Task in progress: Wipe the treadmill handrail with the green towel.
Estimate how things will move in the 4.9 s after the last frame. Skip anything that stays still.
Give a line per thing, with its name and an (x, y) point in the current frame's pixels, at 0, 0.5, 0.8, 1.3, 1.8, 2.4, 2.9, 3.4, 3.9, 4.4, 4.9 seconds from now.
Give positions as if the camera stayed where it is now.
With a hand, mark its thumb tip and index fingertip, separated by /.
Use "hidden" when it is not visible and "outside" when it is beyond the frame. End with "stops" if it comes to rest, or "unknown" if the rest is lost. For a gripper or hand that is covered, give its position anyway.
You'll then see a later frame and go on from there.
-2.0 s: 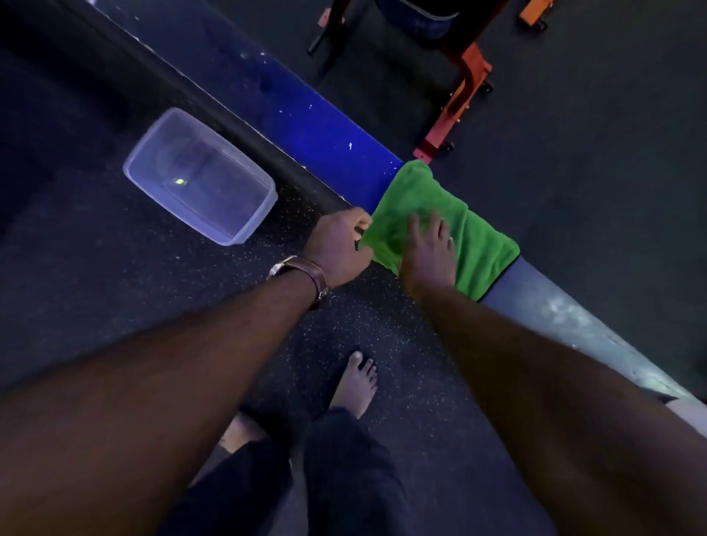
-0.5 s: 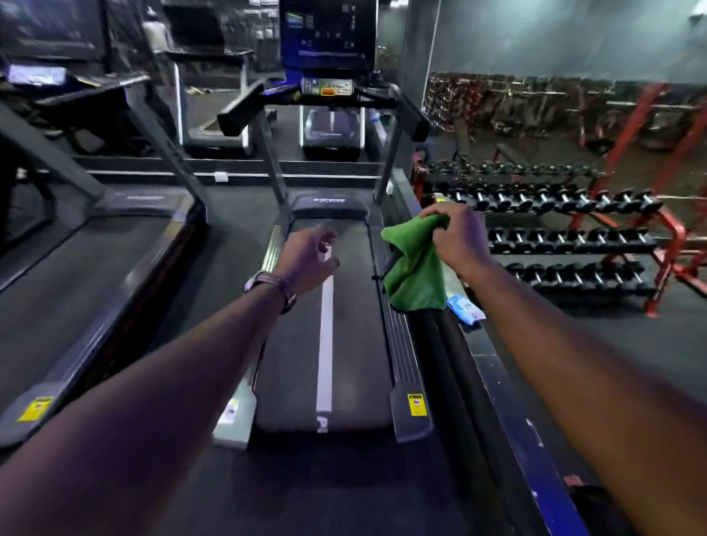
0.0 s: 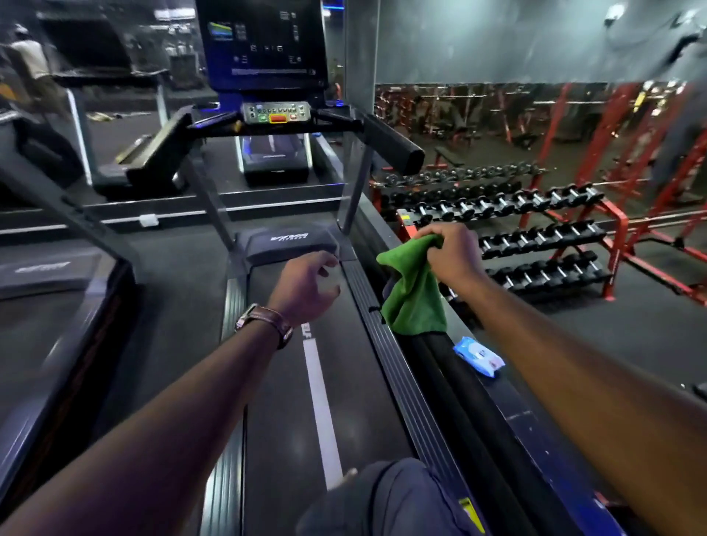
green towel: (412, 285) (383, 148) (386, 130) (414, 136) (411, 148) (408, 153) (407, 167) (410, 145) (411, 160) (393, 148) (396, 146)
left hand: (335, 285)/(334, 266) (350, 133)/(354, 128) (356, 118)/(360, 114) (381, 130)/(391, 126) (396, 131)/(402, 132) (392, 133)/(399, 134) (392, 137)/(399, 136) (391, 137)/(400, 133) (390, 135)/(399, 133) stops
right hand: (437, 251)/(415, 235) (403, 134)/(395, 125) (405, 122)/(399, 113) (392, 135)/(411, 134) (405, 139)/(415, 141) (410, 139)/(418, 149) (414, 141)/(421, 160) (394, 155)/(397, 148) (388, 168)/(389, 160) (393, 130)/(410, 136) (396, 128)/(401, 147)

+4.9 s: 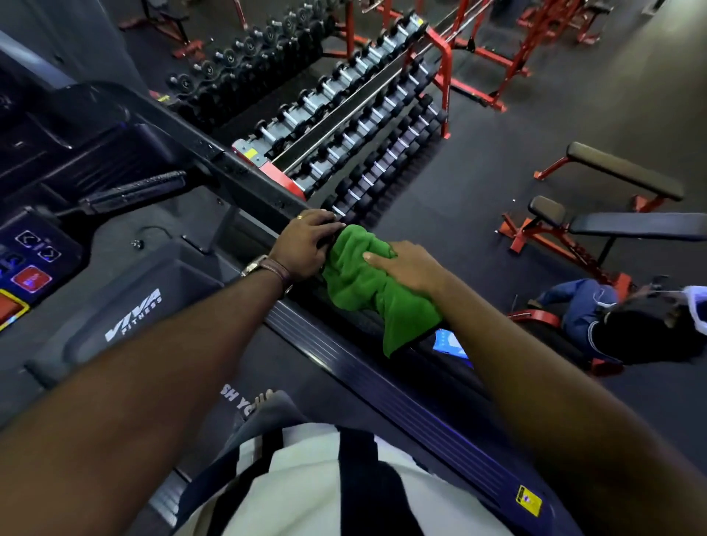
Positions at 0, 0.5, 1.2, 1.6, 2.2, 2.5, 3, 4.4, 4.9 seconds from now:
green towel: (379, 287) (399, 277) (398, 286) (353, 278) (326, 261) (343, 253) (344, 246) (284, 233) (292, 210)
left hand: (330, 240)/(339, 227) (333, 237)/(340, 227) (332, 239)/(338, 227) (312, 228)/(319, 213) (293, 211)/(306, 202) (285, 198)/(295, 192) (268, 186)/(278, 181) (250, 184)/(257, 167) (211, 177)/(197, 151)
right hand: (363, 253)/(377, 268) (375, 285)/(369, 256) (370, 312)/(349, 290) (338, 256)/(356, 239) (319, 219)/(338, 235) (317, 236)/(335, 222) (314, 266)/(293, 235) (266, 191)/(301, 214) (261, 211)/(254, 181)

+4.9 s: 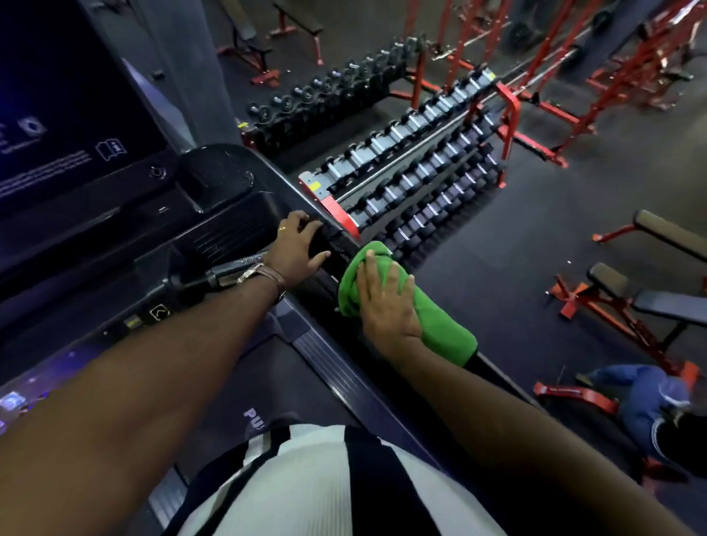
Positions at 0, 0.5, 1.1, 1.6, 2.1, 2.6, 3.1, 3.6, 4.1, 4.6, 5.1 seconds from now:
green towel: (404, 304) (396, 321) (373, 300) (368, 291) (334, 268) (336, 268) (322, 248) (309, 240) (282, 223) (280, 216) (261, 204)
left hand: (326, 256)/(315, 227) (322, 262)/(312, 226) (296, 256)/(294, 237) (288, 247)/(292, 242) (284, 226)/(284, 200) (266, 231)/(281, 195) (249, 233)/(258, 207) (239, 222)/(233, 188) (226, 228)/(222, 197) (217, 217)/(217, 214) (214, 227)/(216, 221)
right hand: (372, 300)/(369, 266) (371, 309)/(350, 273) (349, 277)/(350, 239) (341, 279)/(328, 243) (312, 222)/(334, 213) (311, 232)/(316, 205) (290, 221)/(286, 196) (280, 198)/(278, 178) (246, 192)/(235, 169) (237, 180)/(220, 164) (195, 177)/(181, 160)

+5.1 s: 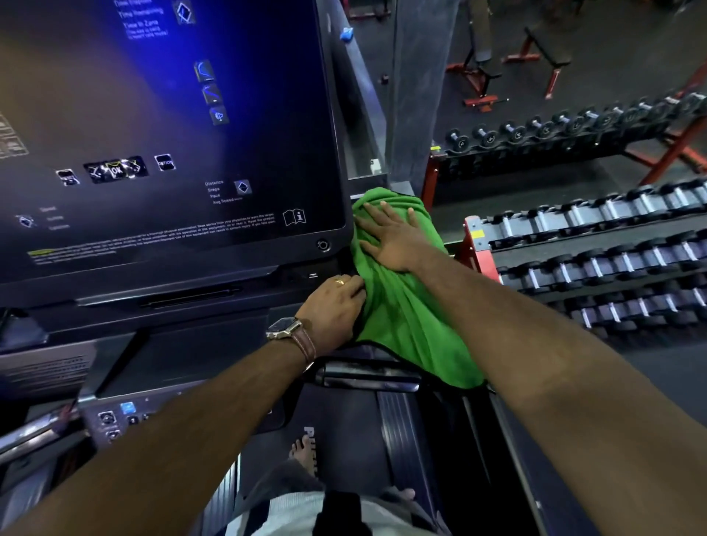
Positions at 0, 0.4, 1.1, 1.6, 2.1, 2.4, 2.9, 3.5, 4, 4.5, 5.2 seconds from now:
green towel: (409, 293) (408, 289) (428, 307) (445, 365) (428, 408) (402, 401) (377, 386) (383, 396) (379, 403) (421, 303) (420, 372)
left hand: (348, 316)/(353, 309) (346, 317)/(355, 299) (346, 345)/(355, 314) (334, 354)/(326, 357) (326, 360)/(322, 360) (315, 364)/(315, 363) (298, 363)/(325, 346) (321, 375)/(320, 354) (302, 365)/(316, 360) (312, 354)/(322, 319) (307, 351)/(318, 335)
right hand: (358, 245)/(354, 220) (360, 241)/(356, 215) (414, 275)/(400, 257) (395, 396)/(376, 369) (352, 452)/(345, 402) (347, 388)/(344, 349) (345, 401)/(356, 363) (355, 376)/(367, 360) (343, 377)/(349, 358) (406, 282)/(419, 248) (393, 343)/(397, 365)

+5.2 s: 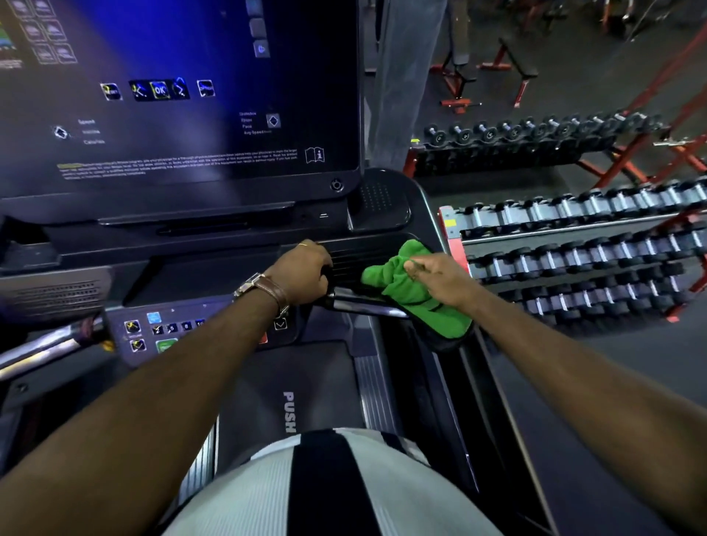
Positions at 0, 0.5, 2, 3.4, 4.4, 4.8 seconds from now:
green towel: (419, 293) (371, 282) (222, 291) (18, 357) (50, 378) (13, 353)
left hand: (319, 278)/(327, 267) (310, 280)/(317, 275) (144, 315)/(148, 290) outside outside outside
right hand: (396, 269)/(399, 287) (342, 321)/(328, 297) (162, 297)/(134, 275) (23, 397)/outside outside/(24, 358) outside

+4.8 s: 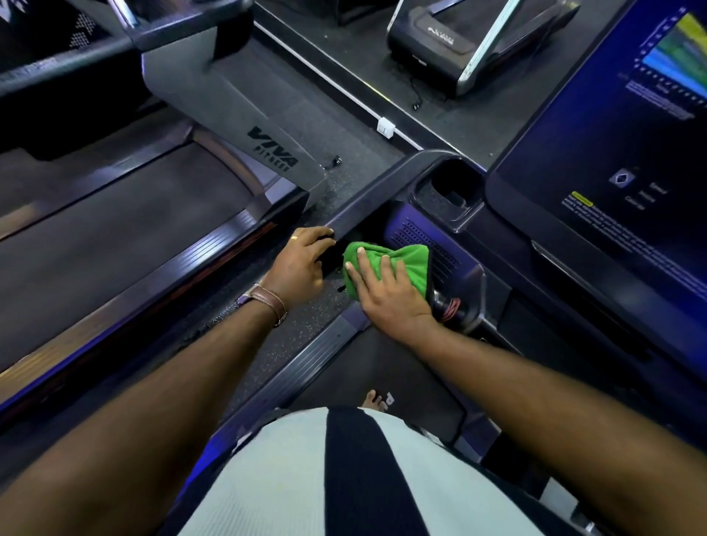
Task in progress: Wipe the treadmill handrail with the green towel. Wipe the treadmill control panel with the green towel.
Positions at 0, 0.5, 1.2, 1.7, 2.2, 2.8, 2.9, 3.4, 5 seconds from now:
green towel: (388, 272) (383, 306) (393, 278) (416, 312) (260, 334) (97, 467) (102, 459) (95, 474) (25, 463)
left hand: (313, 265)/(329, 244) (312, 264)/(330, 242) (318, 269)/(327, 244) (302, 280)/(313, 259) (174, 363)/(183, 341) outside outside outside outside
right hand: (372, 281)/(362, 256) (351, 271)/(377, 258) (363, 274)/(361, 253) (413, 295)/(393, 270) (252, 344)/(219, 316) (57, 487)/(57, 436) (34, 464)/(68, 426) outside/(26, 447) (88, 404)/(110, 433)

